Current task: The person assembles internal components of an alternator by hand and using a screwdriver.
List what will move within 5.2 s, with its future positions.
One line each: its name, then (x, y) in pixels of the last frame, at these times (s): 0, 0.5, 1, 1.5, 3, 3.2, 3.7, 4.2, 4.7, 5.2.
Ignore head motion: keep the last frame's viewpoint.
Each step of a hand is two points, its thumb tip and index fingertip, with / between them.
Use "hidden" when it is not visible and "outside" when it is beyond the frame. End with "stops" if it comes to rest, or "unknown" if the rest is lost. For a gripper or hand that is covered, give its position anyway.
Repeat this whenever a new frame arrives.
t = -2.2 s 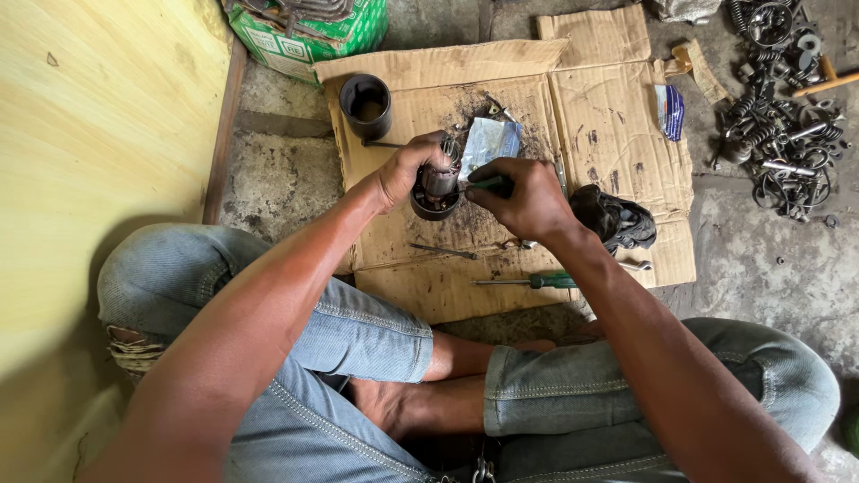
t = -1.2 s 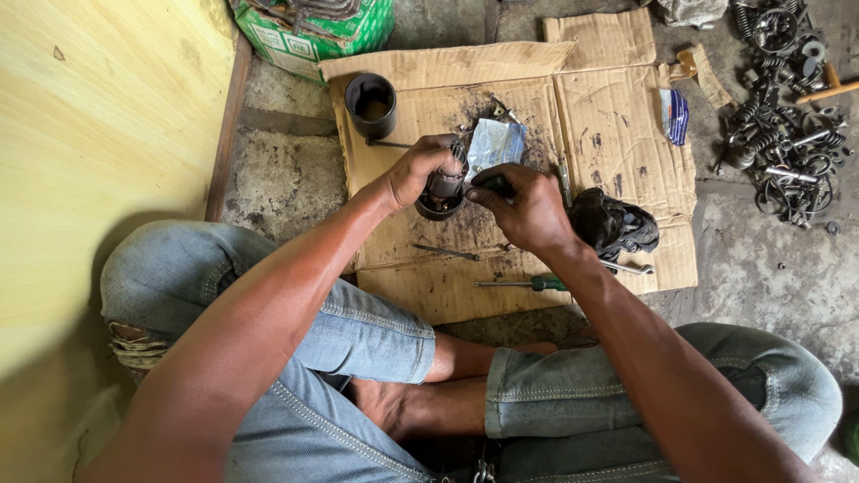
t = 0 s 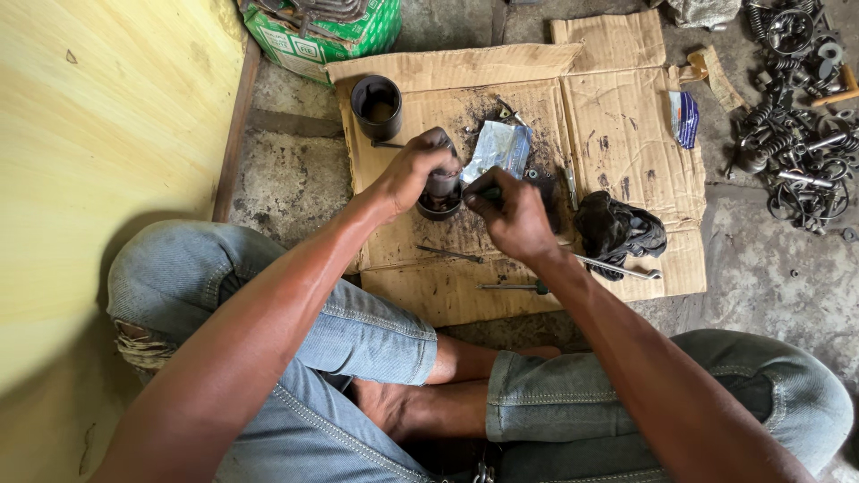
metal armature rotor with splined shaft: (442, 174) (444, 167) (447, 169) (447, 170) (492, 213) (492, 205) (485, 203) stops
round end housing with brush holder: (439, 203) (440, 194) (443, 196) (441, 197) (469, 209) (467, 209) (463, 207) stops
small green-handled screwdriver: (486, 195) (467, 224) (495, 175) (488, 176) hidden hidden hidden hidden hidden hidden
left hand: (451, 163)/(448, 165) (463, 162)/(461, 160) (456, 175)/(448, 146) (458, 175)/(466, 157) (465, 234)/(470, 192) (463, 231)/(469, 186) (467, 234)/(471, 182) stops
right hand: (476, 199)/(474, 195) (450, 228)/(458, 217) (483, 177)/(487, 175) (471, 186)/(478, 183) (489, 233)/(490, 194) (485, 219)/(506, 216) (476, 220)/(488, 187) (493, 214)/(475, 193) (487, 221)/(496, 191) (491, 223)/(486, 186)

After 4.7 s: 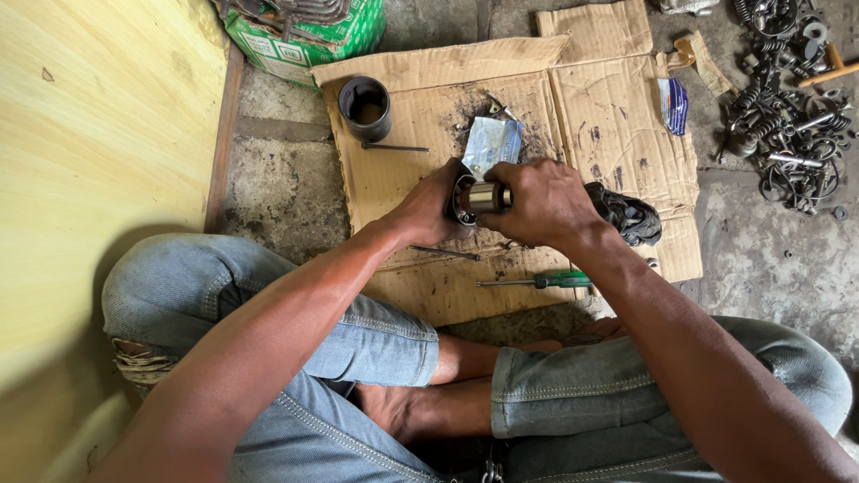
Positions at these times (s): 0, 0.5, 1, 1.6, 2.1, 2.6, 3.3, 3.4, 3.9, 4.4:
metal armature rotor with splined shaft: (485, 197) (484, 200) (483, 200) (483, 197) (474, 183) (459, 147) stops
round end housing with brush holder: (460, 200) (462, 200) (461, 199) (461, 200) (452, 198) (461, 178) (468, 184) (474, 185) stops
small green-handled screwdriver: hidden hidden hidden hidden hidden (541, 142) (536, 140) (533, 142) (525, 152) (530, 162)
left hand: (466, 236)/(466, 176) (468, 233)/(466, 178) (469, 232)/(466, 176) (468, 234)/(466, 175) (454, 234)/(473, 171) (470, 209)/(471, 132) (479, 209)/(478, 158) (483, 207)/(476, 158) (482, 212)/(477, 176) (484, 212)/(481, 176)
right hand: (488, 218)/(495, 186) (491, 220)/(485, 182) (492, 216)/(486, 179) (487, 220)/(490, 183) (487, 210)/(475, 151) (545, 128)/(543, 123) (526, 147)/(525, 137) (521, 151)/(522, 139) (505, 167)/(511, 157) (505, 169)/(513, 159)

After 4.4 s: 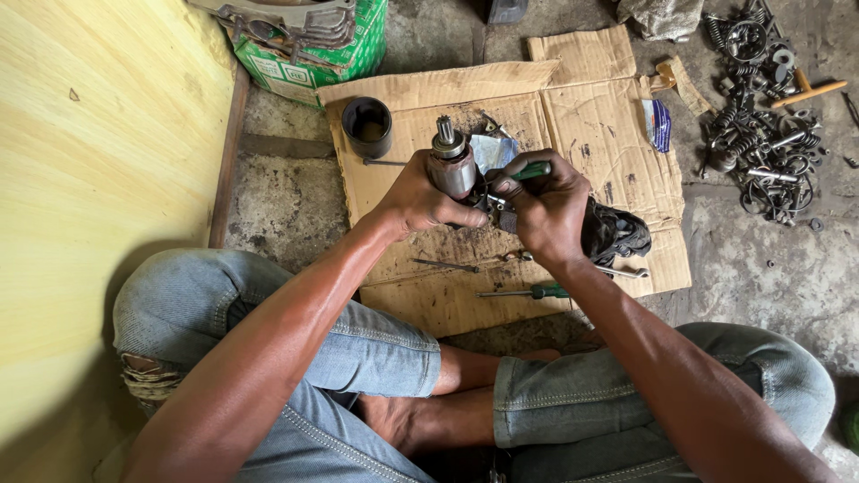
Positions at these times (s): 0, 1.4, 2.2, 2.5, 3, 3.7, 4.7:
small green-handled screwdriver: (521, 174) (525, 181) (528, 192) (535, 183) (537, 175) (530, 195) (543, 194)
left hand: (478, 222)/(474, 188) (478, 220)/(476, 189) (477, 221)/(478, 191) (481, 224)/(475, 188) (479, 227)/(480, 187) (480, 231)/(483, 195) (478, 225)/(478, 164)
right hand: (497, 181)/(505, 172) (510, 183)/(510, 181) (512, 191)/(502, 198) (515, 188)/(524, 185) (519, 182)/(525, 172) (521, 197)/(516, 203) (529, 191)/(526, 195)

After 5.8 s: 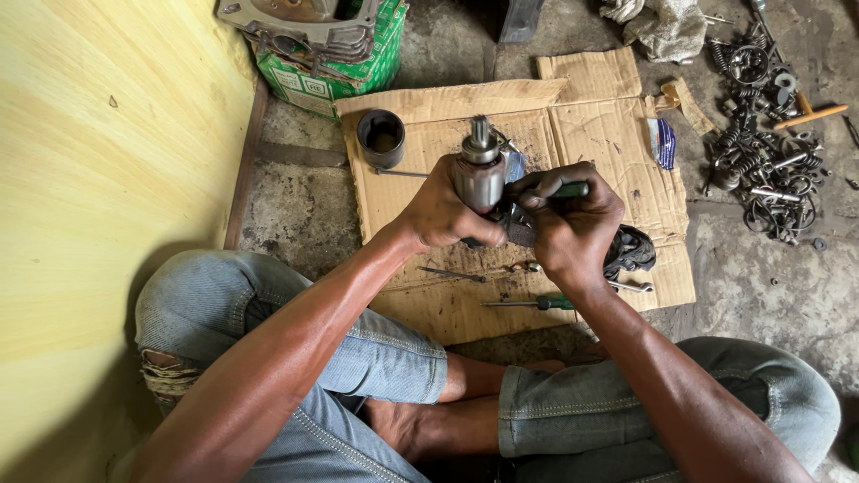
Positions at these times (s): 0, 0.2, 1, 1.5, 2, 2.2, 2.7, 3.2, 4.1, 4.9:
round end housing with brush holder: (487, 221) (491, 217) (493, 219) (493, 218) (492, 214) (493, 214) (497, 201) (495, 210) (489, 216) (496, 215)
small green-handled screwdriver: (554, 192) (554, 190) (554, 187) (558, 187) (536, 201) (526, 207) (533, 173) (529, 175) (535, 195) (552, 180)
left hand: (500, 237)/(503, 196) (497, 238)/(498, 201) (495, 242)/(504, 199) (493, 243)/(498, 206) (493, 238)/(500, 202) (494, 236)/(506, 180) (522, 228)/(500, 150) (505, 243)/(507, 174) (498, 240)/(495, 204) (506, 236)/(500, 191)
right hand: (529, 191)/(543, 189) (531, 193)/(546, 189) (535, 196)/(545, 187) (543, 202)/(546, 195) (536, 207)/(515, 190) (538, 221)/(521, 202) (529, 181)/(511, 178) (525, 176)/(514, 196) (527, 206)/(517, 198) (539, 188)/(532, 177)

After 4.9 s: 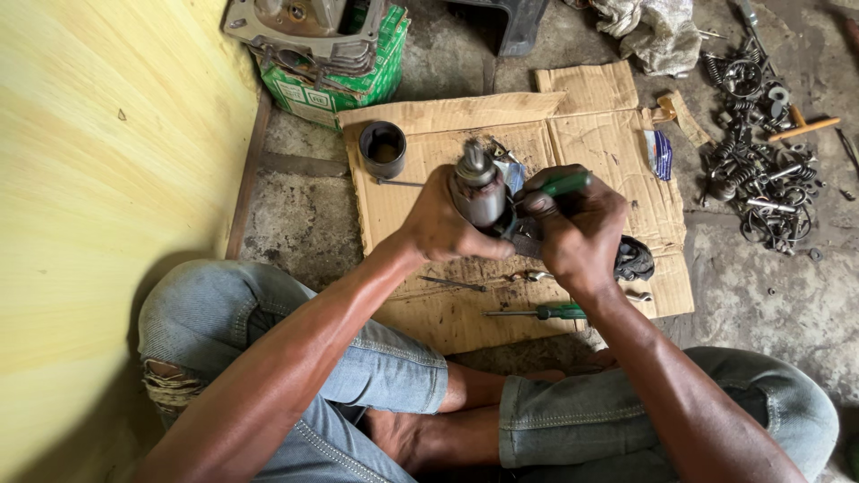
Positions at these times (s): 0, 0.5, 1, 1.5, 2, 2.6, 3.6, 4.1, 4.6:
metal armature rotor with splined shaft: (478, 189) (490, 194) (477, 194) (476, 191) (479, 221) (495, 220) (570, 186) (590, 237) (587, 228)
round end housing with brush holder: (495, 224) (501, 234) (490, 226) (476, 232) (452, 255) (463, 230) (453, 197) (457, 199) (460, 206)
small green-handled screwdriver: (550, 189) (557, 186) (561, 176) (528, 203) (518, 199) hidden (518, 232) stops
left hand: (505, 245)/(499, 200) (512, 253)/(514, 206) (495, 246)/(497, 203) (486, 250)/(497, 197) (490, 238)/(473, 246) (476, 278)/(481, 215) (446, 199)/(469, 182) (474, 235)/(461, 170) (479, 244)/(471, 183)
right hand: (538, 198)/(530, 187) (550, 189)/(532, 193) (557, 164)/(545, 169) (524, 194)/(497, 194) (518, 209)/(498, 214) (483, 217)/(479, 201) (549, 203)/(570, 177) (573, 234)/(592, 228) (562, 222)/(579, 206)

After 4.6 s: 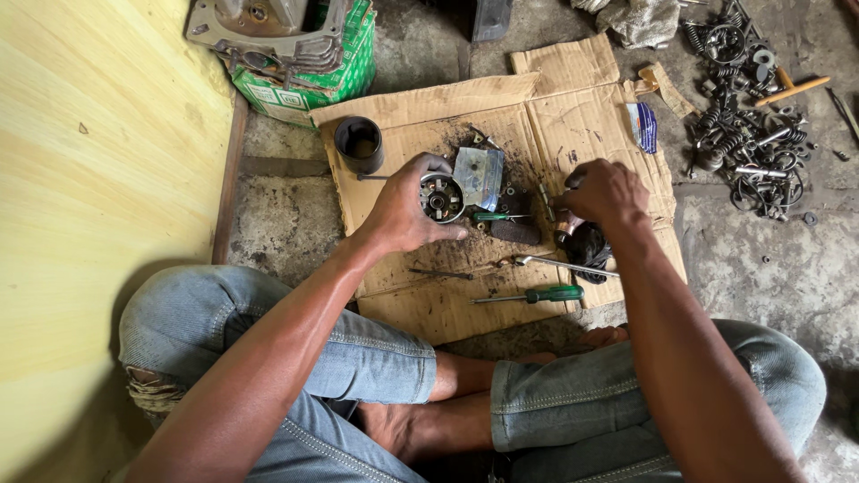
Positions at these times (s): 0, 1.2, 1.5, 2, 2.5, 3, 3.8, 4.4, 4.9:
round end housing with brush holder: (440, 197) (439, 192) (438, 192) (452, 195) (459, 192) (467, 199) (469, 201) (468, 193) (469, 194)
left hand: (462, 234)/(450, 173) (454, 231)/(451, 173) (454, 228)/(444, 171) (466, 230)/(459, 168) (463, 231)/(465, 159) (461, 232)/(471, 159) (463, 233)/(475, 159) (474, 227)/(472, 157) (479, 221)/(468, 148)
right hand: (548, 207)/(565, 190) (533, 207)/(538, 198) (509, 209)/(517, 197) (517, 202)/(515, 191) (496, 187)/(492, 176) (484, 190)/(503, 162) (487, 188)/(488, 164) (486, 174)/(484, 162) (480, 182)/(484, 171)

